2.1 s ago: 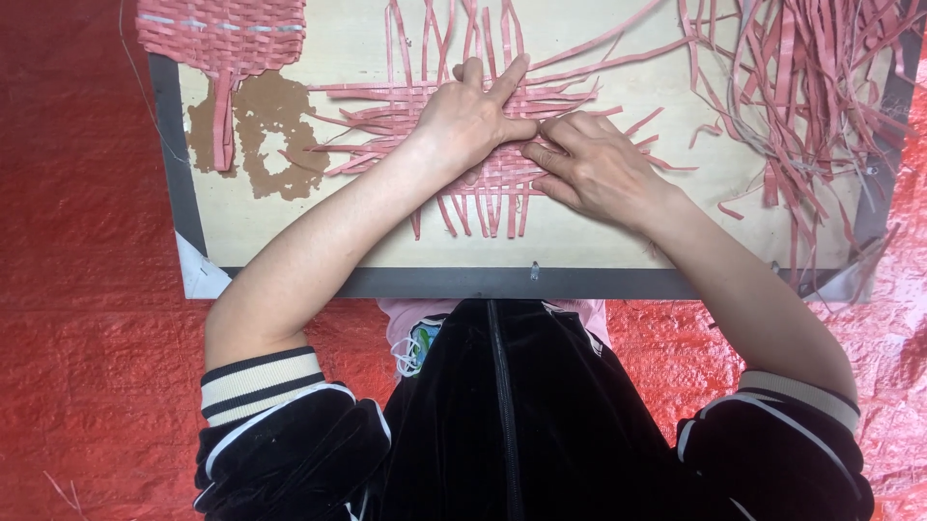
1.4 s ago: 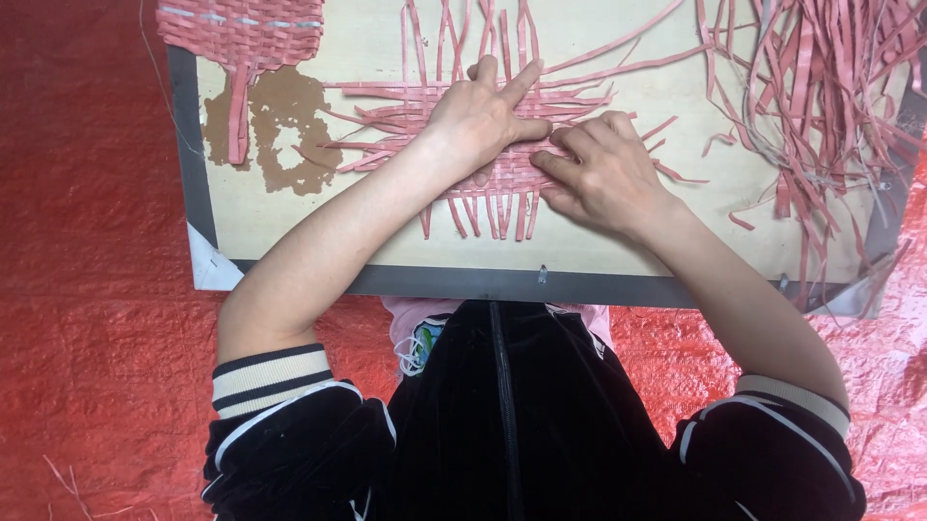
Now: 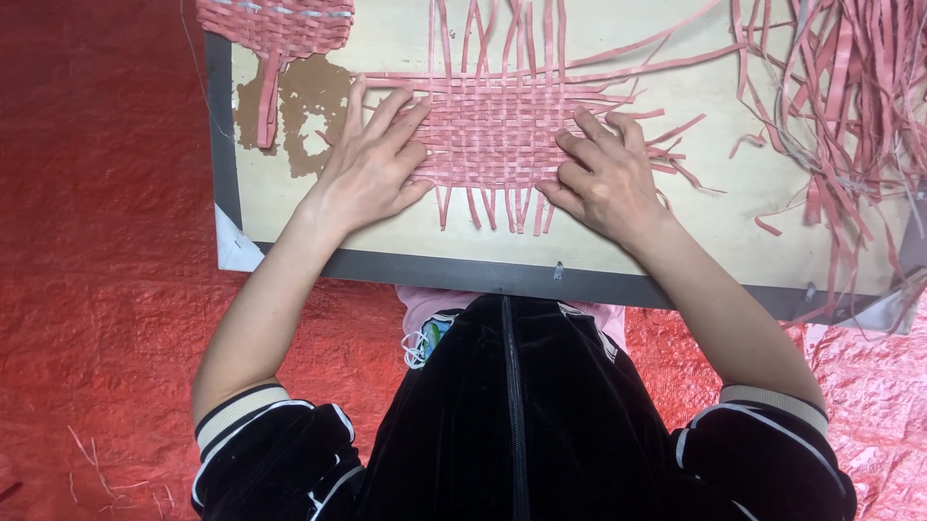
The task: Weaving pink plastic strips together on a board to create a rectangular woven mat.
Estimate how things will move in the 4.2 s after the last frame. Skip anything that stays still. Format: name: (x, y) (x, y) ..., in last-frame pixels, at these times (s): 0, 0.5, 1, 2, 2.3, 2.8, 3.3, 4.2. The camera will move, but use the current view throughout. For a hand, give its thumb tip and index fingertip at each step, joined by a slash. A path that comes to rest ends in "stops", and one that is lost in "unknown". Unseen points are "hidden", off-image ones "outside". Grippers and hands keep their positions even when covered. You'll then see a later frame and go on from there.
left hand: (427, 179)/(416, 154) (506, 138)/(507, 99) (508, 130)/(489, 76) (507, 129)/(487, 72) (505, 128)/(487, 73) (497, 121)/(461, 72) (480, 110)/(451, 68) (413, 115)/(419, 75)
right hand: (541, 181)/(567, 177) (536, 179)/(562, 175) (546, 169)/(549, 135) (536, 114)/(537, 67) (535, 114)/(539, 70) (533, 115)/(542, 67) (537, 114)/(550, 63) (549, 94)/(549, 58)

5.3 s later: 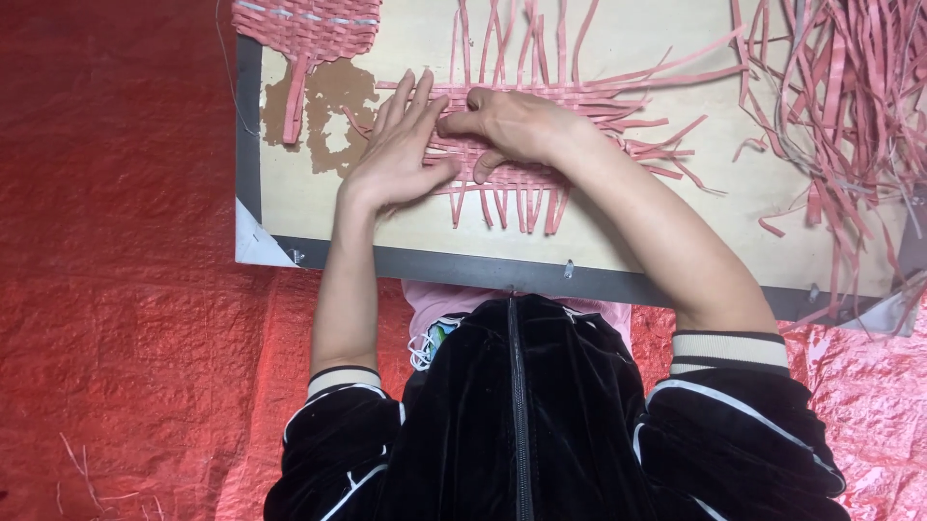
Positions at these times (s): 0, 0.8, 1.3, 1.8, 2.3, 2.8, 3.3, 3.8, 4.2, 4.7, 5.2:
left hand: (442, 168)/(440, 97) (450, 203)/(434, 109) (454, 194)/(435, 110) (455, 200)/(446, 160) (462, 200)/(463, 157) (464, 208)/(456, 166) (461, 195)/(445, 158) (465, 179)/(454, 157) (463, 193)/(449, 159) (438, 185)/(446, 151) (443, 188)/(450, 161)
right hand: (486, 169)/(447, 128) (478, 166)/(459, 109) (481, 162)/(466, 111) (494, 166)/(457, 103) (494, 163)/(456, 105) (493, 164)/(458, 108) (493, 164)/(466, 107) (516, 138)/(521, 101) (561, 163)/(587, 98) stops

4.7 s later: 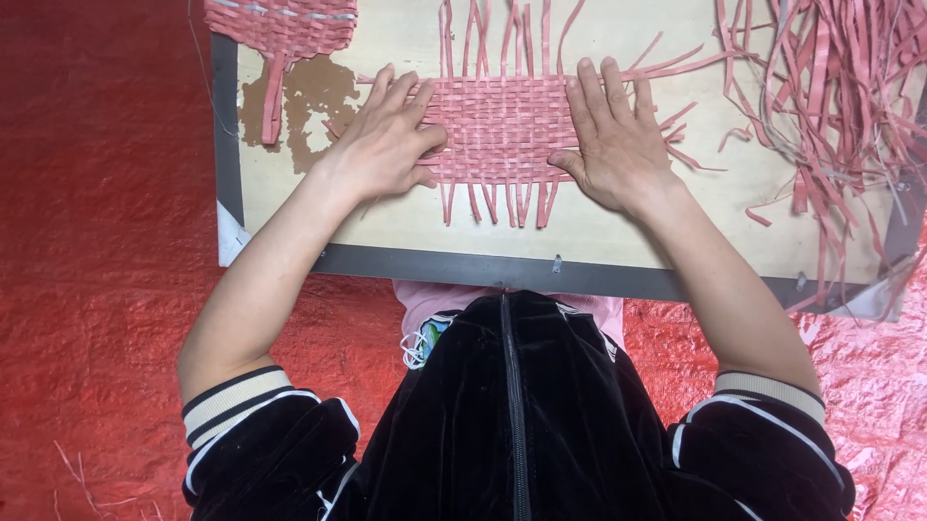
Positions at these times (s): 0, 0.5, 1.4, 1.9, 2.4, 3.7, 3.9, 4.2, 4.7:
left hand: (425, 177)/(432, 142) (431, 180)/(436, 151) (434, 175)/(435, 151) (439, 170)/(424, 158) (431, 153)/(420, 153) (432, 170)/(424, 164) (430, 166)/(428, 160) (431, 174)/(430, 154) (431, 174)/(429, 151)

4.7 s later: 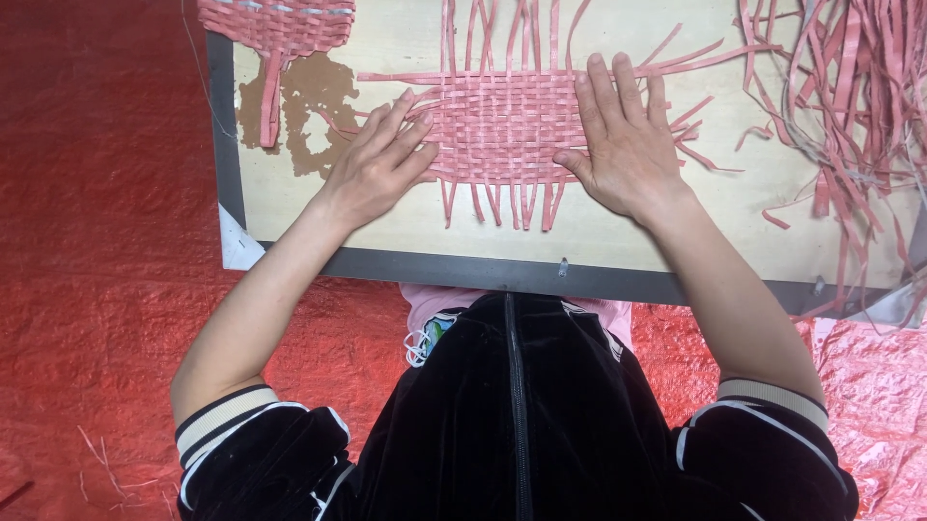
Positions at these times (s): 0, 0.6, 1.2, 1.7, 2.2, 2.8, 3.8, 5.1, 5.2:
left hand: (436, 171)/(433, 148) (436, 168)/(437, 148) (439, 149)/(429, 145) (443, 109)/(441, 86) (426, 108)/(430, 74) (426, 114)/(427, 73) (424, 117)/(426, 75) (445, 109)/(433, 73) (444, 111)/(438, 72)
right hand: (556, 152)/(584, 79) (554, 153)/(584, 80) (554, 150)/(584, 79) (554, 149)/(582, 76) (557, 139)/(582, 72) (572, 128)/(577, 72) (572, 106)/(573, 64) (569, 119)/(563, 79) (566, 120)/(561, 81)

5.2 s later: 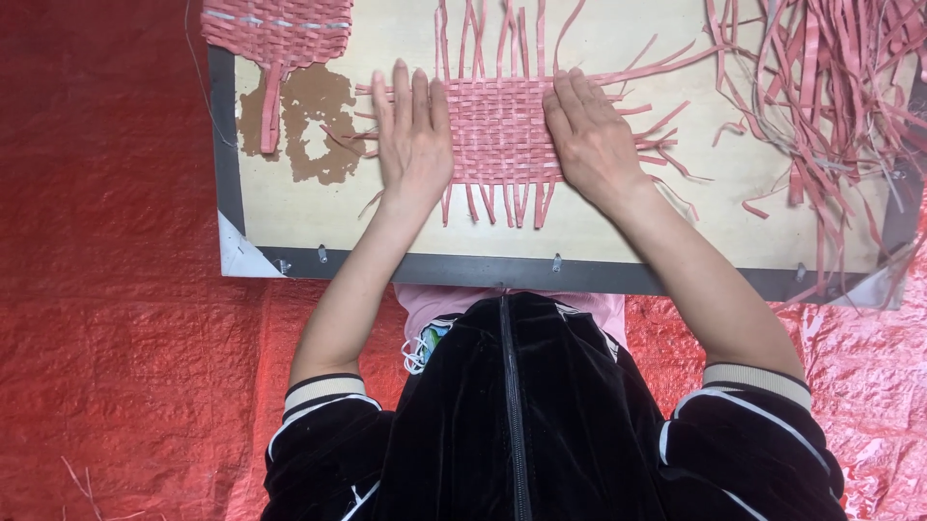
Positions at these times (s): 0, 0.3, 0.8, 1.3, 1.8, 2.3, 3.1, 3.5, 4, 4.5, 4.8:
left hand: (439, 118)/(433, 81) (436, 121)/(445, 83) (466, 129)/(456, 84) (491, 127)/(475, 73) (524, 149)/(513, 90) stops
right hand: (556, 124)/(551, 88) (552, 124)/(548, 89) (552, 125)/(550, 91) (552, 124)/(549, 91) (553, 124)/(551, 90) (547, 128)/(548, 95) outside (732, 86)/(724, 71) (876, 49)/(879, 30) outside outside/(926, 67)

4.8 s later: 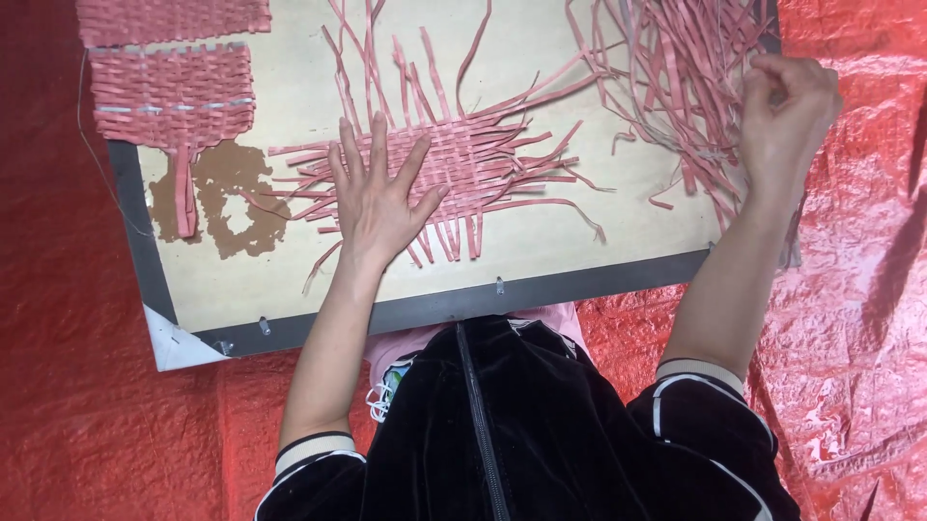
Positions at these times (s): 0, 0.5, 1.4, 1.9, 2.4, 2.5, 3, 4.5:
single pink plastic strip: hidden hidden (763, 4) (726, 4) (424, 81) (421, 87) (372, 90) (377, 50)
right hand: (756, 75)/(751, 63) (721, 75)/(713, 69) (776, 24)/(779, 16) (719, 58)/outside (552, 59)/(528, 52) (527, 61)/(506, 61) (454, 67)/(455, 60) (456, 33)/(454, 28)

